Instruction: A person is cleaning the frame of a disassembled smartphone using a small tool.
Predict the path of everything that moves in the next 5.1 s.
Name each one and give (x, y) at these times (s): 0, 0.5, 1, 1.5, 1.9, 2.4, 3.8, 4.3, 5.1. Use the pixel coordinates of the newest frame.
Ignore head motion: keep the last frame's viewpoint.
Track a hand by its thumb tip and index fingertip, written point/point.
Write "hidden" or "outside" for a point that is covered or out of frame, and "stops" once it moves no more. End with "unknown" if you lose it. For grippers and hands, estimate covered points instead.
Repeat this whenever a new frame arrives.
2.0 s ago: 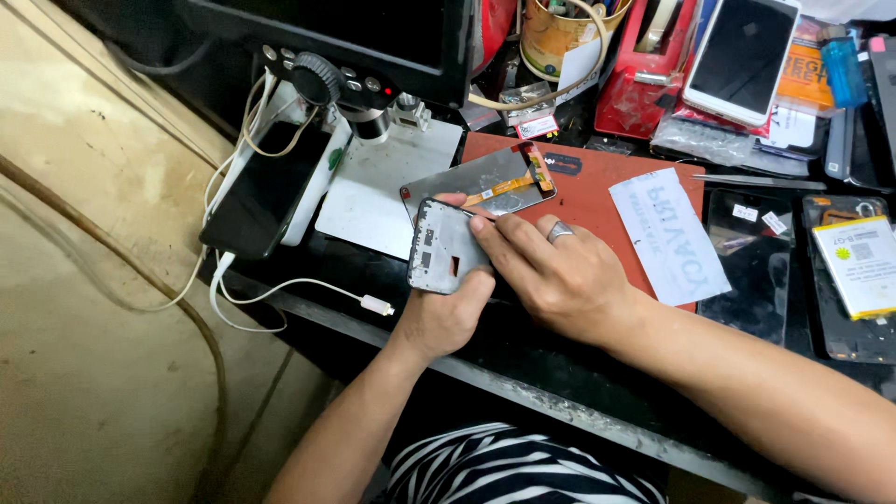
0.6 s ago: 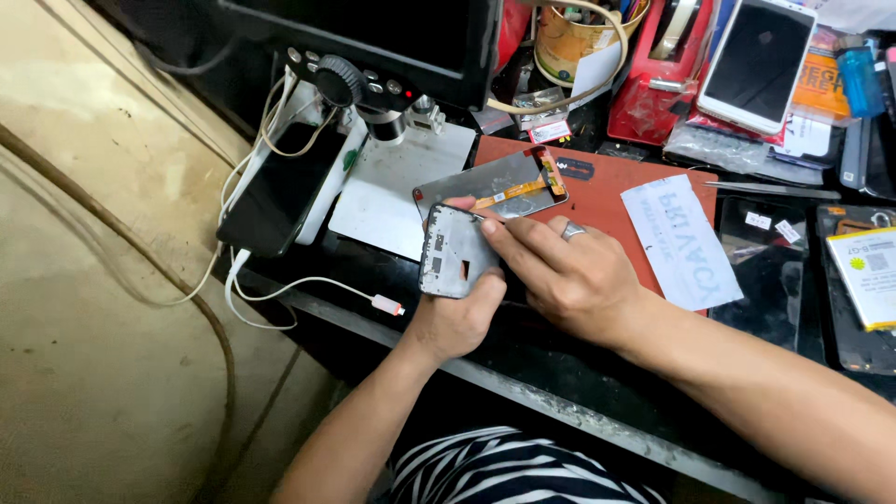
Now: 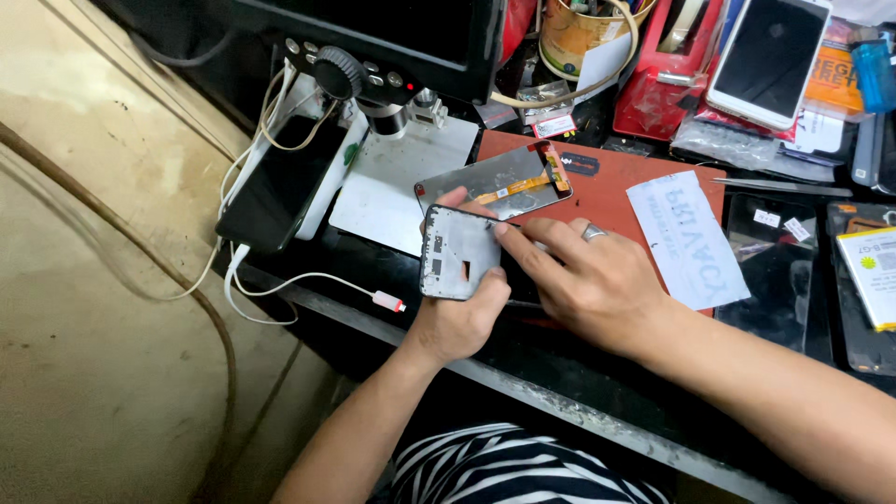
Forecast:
disassembled smartphone frame: (489, 259) (485, 259) (488, 257) (486, 260) (494, 263) (498, 274) (490, 269) (483, 271) (503, 273)
small thin metal tool: (538, 245) (537, 244) (537, 243) hidden hidden hidden (535, 250) (510, 232) (600, 250)
left hand: (498, 270)/(465, 199) (496, 271)/(467, 201) (492, 271)/(466, 201) (497, 273)/(468, 203) (498, 275)/(465, 205) (493, 278)/(476, 208) (495, 283)/(467, 203) (495, 289)/(468, 206) (507, 286)/(458, 202)
right hand: (540, 252)/(502, 232) (525, 249)/(489, 226) (547, 254)/(511, 231) (525, 254)/(489, 227) (561, 226)/(546, 192) (677, 255)/(693, 276) (543, 266)/(503, 237) (522, 249)/(475, 219) (543, 345)/(559, 226)

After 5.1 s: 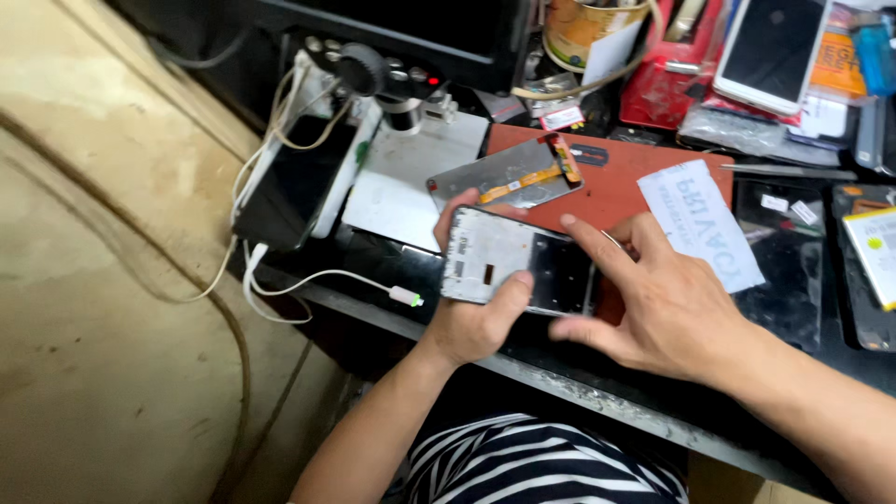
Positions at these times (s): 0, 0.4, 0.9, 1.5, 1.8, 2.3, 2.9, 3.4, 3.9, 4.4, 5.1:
disassembled smartphone frame: (518, 265) (546, 276) (621, 265) (622, 294) (620, 300) (617, 297) (616, 296) (612, 298) stops
black smartphone: (294, 182) (294, 182) (294, 182) (306, 173) (306, 192) (400, 201) (408, 189) (416, 174) stops
display panel with orange flex cable: (504, 176) (504, 176) (504, 176) (504, 176) (504, 176) (504, 176) (512, 184) (511, 188) (517, 189) (512, 195) (512, 195)
small thin metal tool: (610, 239) (619, 232) hidden hidden hidden (687, 263) stops
left hand: (522, 277)/(472, 197) (565, 329)/(521, 208) (460, 256)/(483, 252) (319, 218)/(248, 203) (312, 255)/(230, 192) (414, 255)/(343, 205) (450, 210)/(365, 166) (461, 189)/(379, 142) (470, 169)/(374, 143) (466, 171)/(371, 144) (464, 186)/(375, 144)
right hand: (557, 335)/(569, 218) (583, 342)/(595, 245) (642, 346)/(641, 275) (641, 362)/(664, 268) (639, 365)/(666, 272) (640, 361)/(664, 267) stops

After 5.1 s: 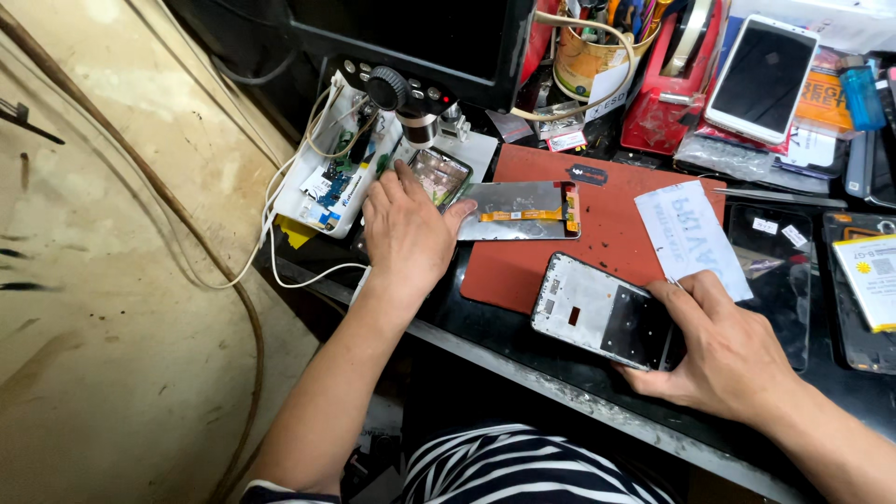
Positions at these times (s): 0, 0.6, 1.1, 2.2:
disassembled smartphone frame: (603, 312) (601, 315) (602, 313) (590, 329)
black smartphone: (431, 183) (423, 194) (395, 186) (332, 180)
small thin metal tool: (673, 281) (672, 282) (672, 282) (658, 292)
left hand: (472, 201)/(394, 160) (460, 218)/(379, 179) (423, 209)/(355, 167) (520, 241)/(513, 180)
right hand: (629, 370)/(652, 282) (627, 372)/(651, 282) (627, 373)/(652, 289) (627, 383)/(640, 298)

